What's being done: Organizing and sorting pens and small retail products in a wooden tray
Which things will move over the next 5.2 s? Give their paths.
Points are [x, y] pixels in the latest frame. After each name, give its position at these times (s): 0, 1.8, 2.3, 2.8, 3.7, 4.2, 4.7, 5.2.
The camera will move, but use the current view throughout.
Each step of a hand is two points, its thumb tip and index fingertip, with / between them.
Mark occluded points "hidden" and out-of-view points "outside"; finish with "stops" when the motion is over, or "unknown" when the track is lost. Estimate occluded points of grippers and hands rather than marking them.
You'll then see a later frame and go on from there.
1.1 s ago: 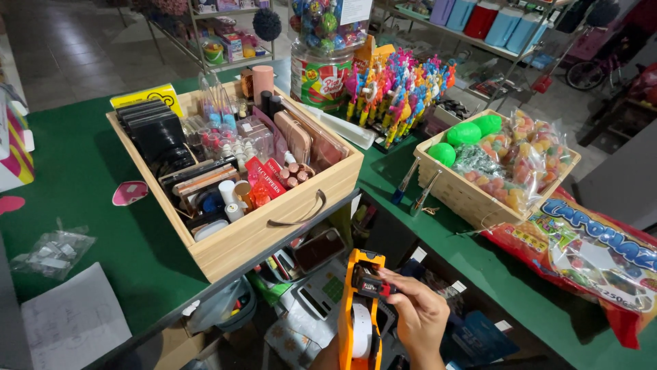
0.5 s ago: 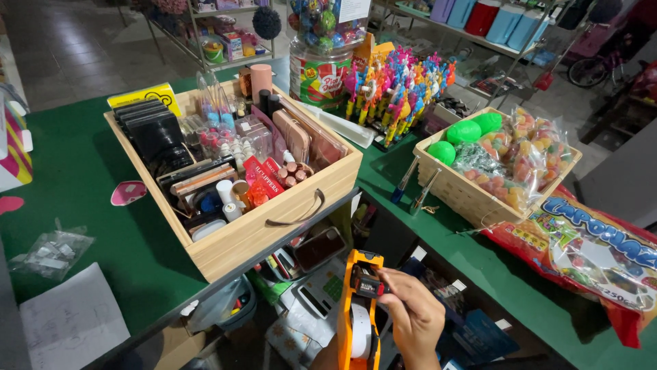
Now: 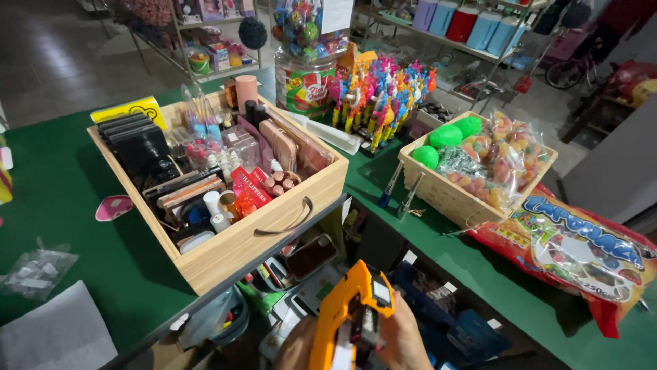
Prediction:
orange price label gun: [347, 319] [561, 306] [635, 247] [614, 247] stops
clear pen with black cap: [411, 195] [411, 195] [411, 195] [387, 211] [333, 249] [331, 248] [347, 242] [351, 248]
small white price sticker: hidden hidden hidden [567, 346] [410, 232] [419, 226] [406, 208] [393, 203]
left hand: [344, 353]/[349, 316] [485, 346]/[485, 299] [602, 262]/[588, 234] [413, 205]/[398, 187] [347, 255]/[336, 255] [336, 254]/[342, 246] [348, 257]/[343, 249] [344, 262]/[351, 251]

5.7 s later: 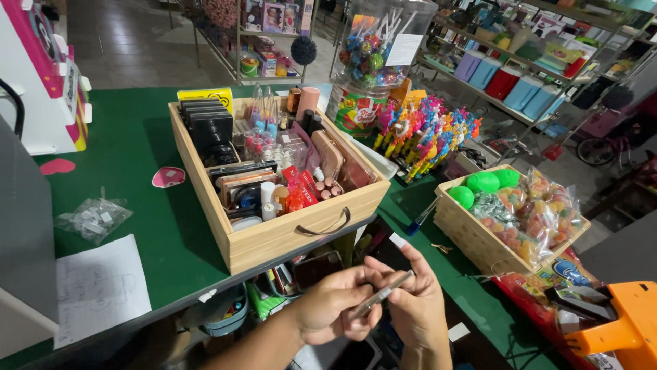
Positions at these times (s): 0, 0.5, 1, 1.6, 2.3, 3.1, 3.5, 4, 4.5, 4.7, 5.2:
clear pen with black cap: [381, 294] [404, 259] [470, 254] [470, 257] [470, 257] [470, 257] [470, 257] [470, 257] [470, 257] [470, 257] [476, 258]
clear pen with blue cap: [422, 217] [422, 217] [422, 217] [422, 217] [404, 272] [395, 283] [392, 295] [414, 323] [491, 342] [509, 329] [473, 266]
tan rubber band: [441, 248] [441, 248] [441, 248] [441, 248] [441, 248] [441, 248] [441, 248] [441, 248] [445, 247] [433, 249] [396, 256]
small white price sticker: [396, 241] [486, 306] [522, 339] [506, 329] [431, 297] hidden hidden hidden hidden hidden hidden
left hand: [374, 289]/[383, 288] [411, 273]/[413, 261] [470, 272]/[464, 257] [438, 243]/[430, 228] [397, 289]/[398, 273] [382, 302]/[391, 289] [383, 301]/[397, 298] [394, 310]/[404, 310] [445, 249]/[448, 245] [436, 240]/[439, 243] [392, 246]/[396, 251]
right hand: [390, 292]/[399, 247] [465, 323]/[485, 305] [508, 359]/[521, 335] [494, 353]/[505, 330] [435, 301]/[431, 302] [397, 288]/[396, 285] [396, 292]/[384, 283] [421, 328]/[418, 324] [495, 345]/[491, 334] [508, 322]/[516, 318] [458, 255]/[464, 254]

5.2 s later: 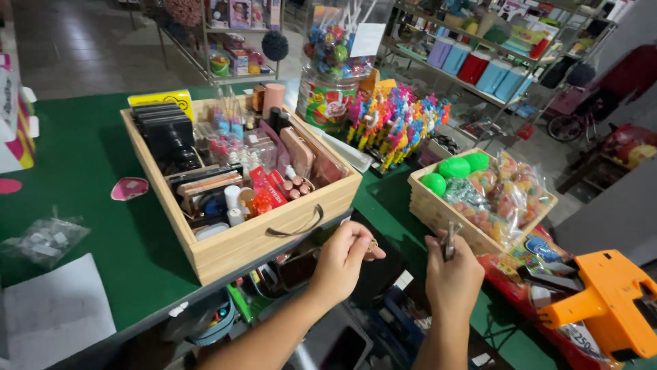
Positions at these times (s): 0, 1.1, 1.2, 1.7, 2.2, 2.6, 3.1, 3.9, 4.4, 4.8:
clear pen with black cap: [450, 241] [375, 281] [367, 282] [338, 293] [328, 304] [334, 296] [322, 292] [349, 273] [376, 277] [358, 307]
clear pen with blue cap: [448, 249] [373, 300] [367, 298] [346, 299] [338, 304] [341, 291] [333, 287] [354, 270] [383, 278] [363, 307]
tan rubber band: [372, 247] [333, 287] [329, 289] [328, 287] [322, 281] [317, 276] [331, 299] [356, 311] stops
left hand: [367, 237]/[371, 242] [313, 285]/[313, 280] [311, 289]/[313, 285] [329, 299]/[327, 285] [321, 291]/[333, 289] [318, 278]/[327, 267] [342, 306]/[333, 287] [363, 354]/[367, 355] [360, 331]/[347, 282] [356, 308]/[356, 285]
right hand: [432, 239]/[438, 238] [353, 290]/[355, 296] [343, 294]/[346, 299] [318, 317]/[316, 313] [322, 320]/[319, 295] [349, 303]/[342, 290] [348, 303]/[340, 294] [361, 287]/[352, 282] [385, 300]/[381, 288] [377, 324]/[373, 311]

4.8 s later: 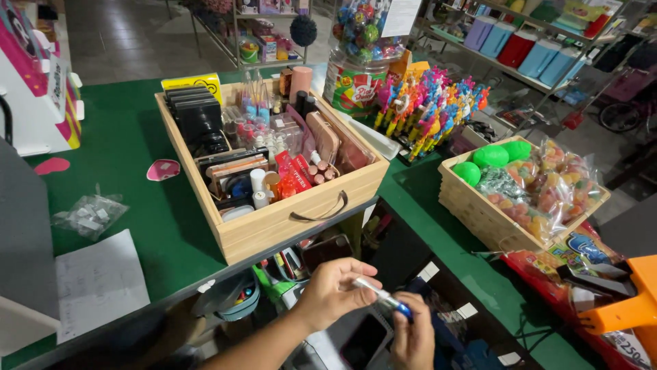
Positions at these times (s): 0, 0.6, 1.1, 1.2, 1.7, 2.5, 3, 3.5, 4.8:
clear pen with black cap: [379, 296] [368, 322] [381, 306] [380, 306] [383, 310] [387, 317] [386, 331] [381, 328] hidden
clear pen with blue cap: [384, 296] [377, 320] [389, 305] [388, 306] [389, 310] [392, 316] [393, 328] [389, 325] hidden
tan rubber band: [377, 303] [374, 301] [371, 299] [369, 301] [374, 306] [382, 313] [378, 323] [377, 322] hidden
left hand: [377, 297]/[378, 274] [378, 275]/[384, 293] [386, 321]/[384, 268] [384, 326]/[386, 286] [388, 327]/[395, 308] [375, 299]/[380, 307] [385, 309]/[374, 311] [379, 311]/[380, 304] [379, 326]/[374, 308]
right hand: [397, 315]/[394, 301] [396, 329]/[384, 315] [396, 312]/[389, 301] [396, 317]/[388, 304] [386, 316]/[379, 305] [408, 331]/[405, 319] [399, 336]/[391, 322] [395, 332]/[382, 319] [356, 338]/[356, 324]

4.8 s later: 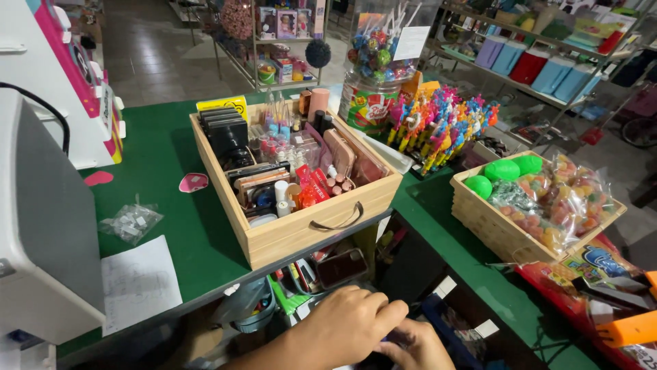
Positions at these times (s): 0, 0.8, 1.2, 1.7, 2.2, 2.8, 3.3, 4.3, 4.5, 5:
bundle of pink lip pencils: [340, 185] [340, 185] [340, 185] [340, 185] [340, 185] [339, 180] [423, 141] [373, 268] [371, 265] [375, 268]
left hand: [395, 332]/[390, 314] [349, 341]/[336, 330] [348, 338]/[329, 332] [347, 340]/[328, 335] [344, 341]/[326, 336] [340, 339]/[329, 331] [345, 328]/[346, 311] [366, 312]/[376, 276] [364, 307]/[351, 252] [368, 308]/[373, 262]
right hand: [373, 346]/[372, 332] [389, 171]/[397, 162] [391, 172]/[398, 159] [383, 170]/[385, 160] [406, 159]/[405, 156] [344, 183]/[332, 180] [472, 140]/[461, 119] [426, 241]/[388, 230] [379, 282]/[349, 267] [380, 284]/[360, 276]

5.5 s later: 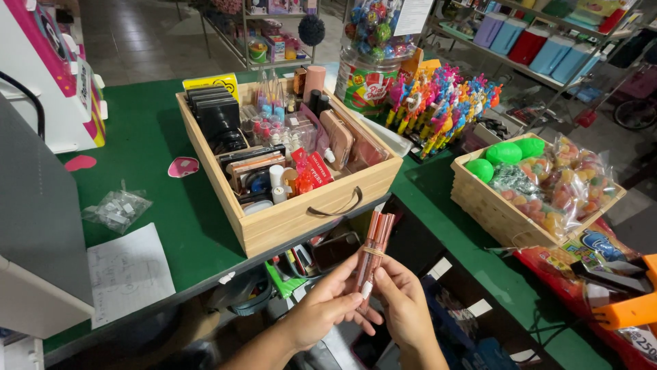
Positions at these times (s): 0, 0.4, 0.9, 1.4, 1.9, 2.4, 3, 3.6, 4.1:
bundle of pink lip pencils: [373, 254] [373, 254] [371, 257] [368, 260] [367, 262] [377, 267] [381, 268] [380, 272] [382, 278]
left hand: [365, 295]/[370, 248] [365, 296]/[371, 249] [364, 306]/[370, 252] [364, 314]/[366, 250] [357, 310]/[346, 248] [357, 300]/[355, 278] [356, 298]/[357, 282] [350, 291]/[352, 285] [347, 291]/[350, 290]
right hand: [377, 270]/[360, 260] [377, 272]/[360, 258] [374, 273]/[360, 260] [373, 272]/[354, 263] [378, 268]/[352, 251] [387, 264]/[352, 250] [390, 266]/[354, 250] [384, 274]/[353, 252] [388, 286]/[358, 261]

